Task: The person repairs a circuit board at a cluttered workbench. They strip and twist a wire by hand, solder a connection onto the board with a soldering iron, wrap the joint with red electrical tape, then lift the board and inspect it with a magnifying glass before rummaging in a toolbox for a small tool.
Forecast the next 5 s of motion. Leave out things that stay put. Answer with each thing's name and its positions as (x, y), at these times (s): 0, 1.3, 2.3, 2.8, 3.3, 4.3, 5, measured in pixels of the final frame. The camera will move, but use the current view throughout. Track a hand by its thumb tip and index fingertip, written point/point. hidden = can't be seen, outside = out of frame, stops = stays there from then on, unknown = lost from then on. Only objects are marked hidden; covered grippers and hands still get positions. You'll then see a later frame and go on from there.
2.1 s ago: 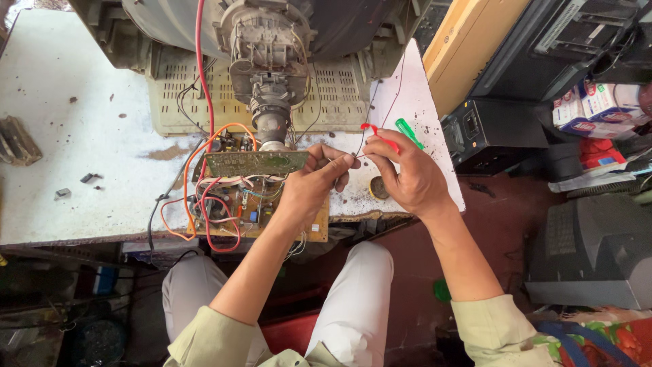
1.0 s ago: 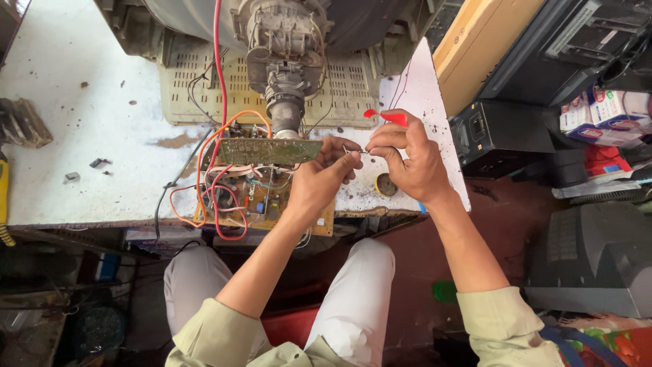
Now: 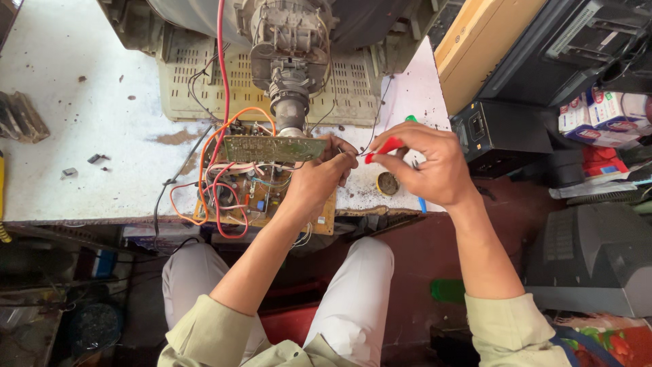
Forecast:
red electrical tape strip: (387, 147) (366, 127) (358, 164) (371, 154) (372, 148) (373, 137) (371, 161)
left hand: (353, 157)/(352, 156) (359, 156)/(369, 145) (355, 153)/(348, 144) (355, 159)/(344, 158) (349, 171)/(365, 154) (355, 150)/(354, 144) (362, 148)/(353, 156)
right hand: (378, 158)/(380, 147) (369, 132)/(377, 134) (382, 161)/(366, 120) (376, 152)/(367, 145) (362, 143)/(362, 141) (375, 141)/(373, 134) (381, 155)/(375, 146)

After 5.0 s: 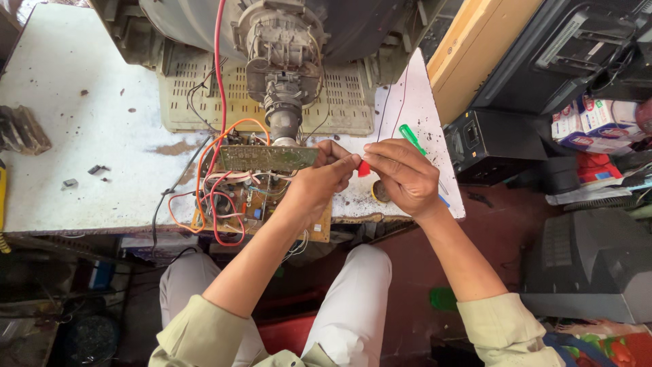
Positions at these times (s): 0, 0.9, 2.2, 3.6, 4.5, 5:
thin black wire: (361, 158) (345, 161) (342, 164) (349, 166) hidden hidden
left hand: (355, 156)/(347, 164) (351, 169)/(352, 165) (345, 171)/(344, 157) (348, 172)/(344, 162) (106, 220)/(99, 213) outside
right hand: (374, 163)/(367, 154) (358, 158)/(359, 151) (365, 166)/(354, 164) (361, 170)/(353, 162) (337, 228)/(342, 218) (286, 220)/(289, 212)

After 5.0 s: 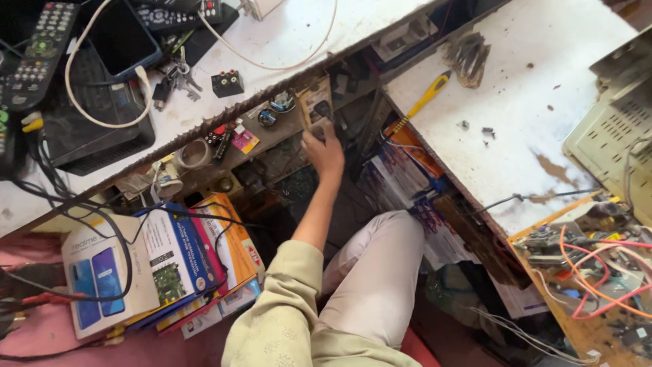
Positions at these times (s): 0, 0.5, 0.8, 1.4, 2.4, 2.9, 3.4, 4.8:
large green and brown circuit board: (596, 280) (596, 280) (596, 280) (596, 280) (594, 283) (651, 265) (599, 274) (581, 274)
left hand: (327, 114)/(312, 123) (325, 113)/(312, 117) (596, 207)/(614, 202) (600, 204)/outside (508, 241)/(527, 234) (582, 201)/(608, 205) (518, 238)/(526, 236) (514, 249)/(519, 246)
right hand: (586, 327)/(594, 324) outside outside outside outside outside outside outside

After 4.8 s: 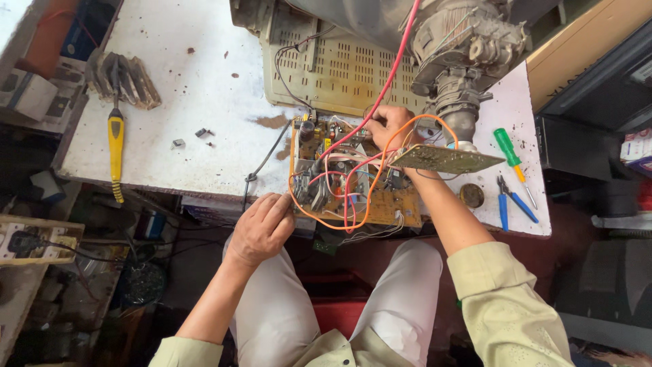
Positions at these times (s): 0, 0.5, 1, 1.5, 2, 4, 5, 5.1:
large green and brown circuit board: (354, 175) (354, 177) (368, 195) (351, 143) (360, 145) stops
left hand: (290, 214)/(288, 212) (289, 212)/(287, 214) (273, 175)/(290, 163) (322, 60)/(319, 52) (327, 63)/(308, 77) (43, 252)/outside (319, 273)/(368, 274) (303, 265)/(351, 278)
right hand: (369, 123)/(370, 124) (406, 122)/(395, 114) (441, 234)/(446, 219) (439, 154)/(437, 155) (446, 170)/(438, 174) (404, 268)/(405, 260) (375, 285)/(330, 286) (356, 283)/(323, 277)

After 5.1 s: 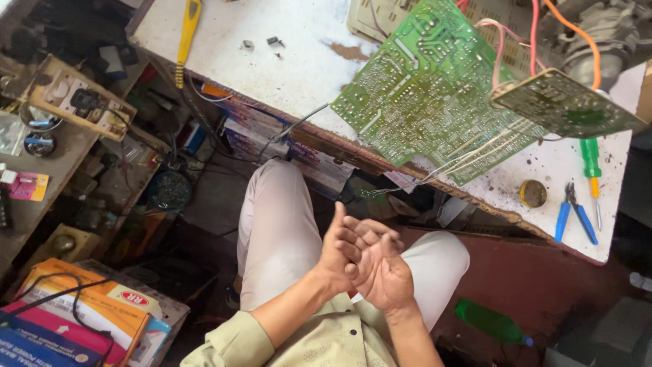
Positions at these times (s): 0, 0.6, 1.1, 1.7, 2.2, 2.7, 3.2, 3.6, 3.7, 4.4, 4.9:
wooden tool drawer: hidden hidden hidden (325, 147) (321, 148) (325, 164) (324, 168) (319, 160) (319, 157) hidden hidden
black magnifying glass: hidden hidden hidden hidden hidden hidden hidden hidden (334, 162) (376, 251) (354, 225)
left hand: (336, 205)/(382, 232) (289, 178)/(294, 203) (292, 178)/(289, 173) (297, 216)/(292, 207) (306, 143)/(336, 143) (295, 167)/(325, 168) (303, 165)/(333, 175) (308, 156)/(335, 154) (312, 148)/(333, 147) (359, 268)/(369, 269) (344, 258)/(344, 241)
right hand: (387, 237)/(355, 221) (393, 248)/(391, 242) (398, 260)/(383, 248) (335, 155)/(353, 136) (330, 162)/(342, 134) (335, 187)/(334, 172) (340, 125)/(344, 117) (350, 162)/(347, 146) (350, 176)/(347, 160) (399, 222)/(378, 213) (372, 209)/(361, 206)

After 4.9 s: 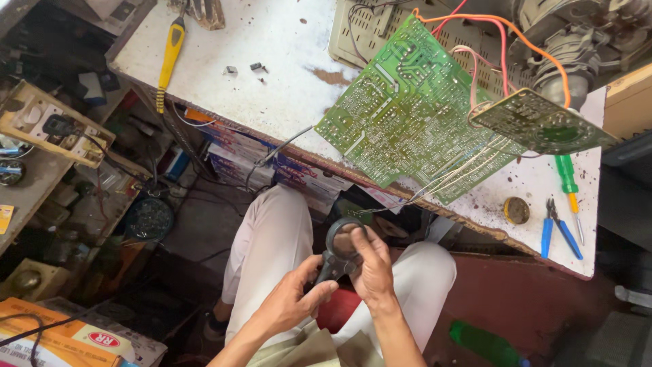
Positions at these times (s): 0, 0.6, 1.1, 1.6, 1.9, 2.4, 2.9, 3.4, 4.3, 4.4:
black magnifying glass: (341, 248) (367, 187) (373, 193) (376, 194) stops
left hand: (333, 284)/(332, 266) (356, 219)/(358, 203) (360, 227)/(362, 212) (359, 227)/(363, 209) stops
right hand: (360, 231)/(348, 228) (345, 241)/(346, 230) (335, 239)/(343, 225) (337, 237)/(338, 229) (337, 242)/(338, 239) (340, 243)/(336, 236) (333, 240)/(329, 230) (338, 239)/(330, 228) (350, 236)/(335, 225) (346, 237)/(333, 225)

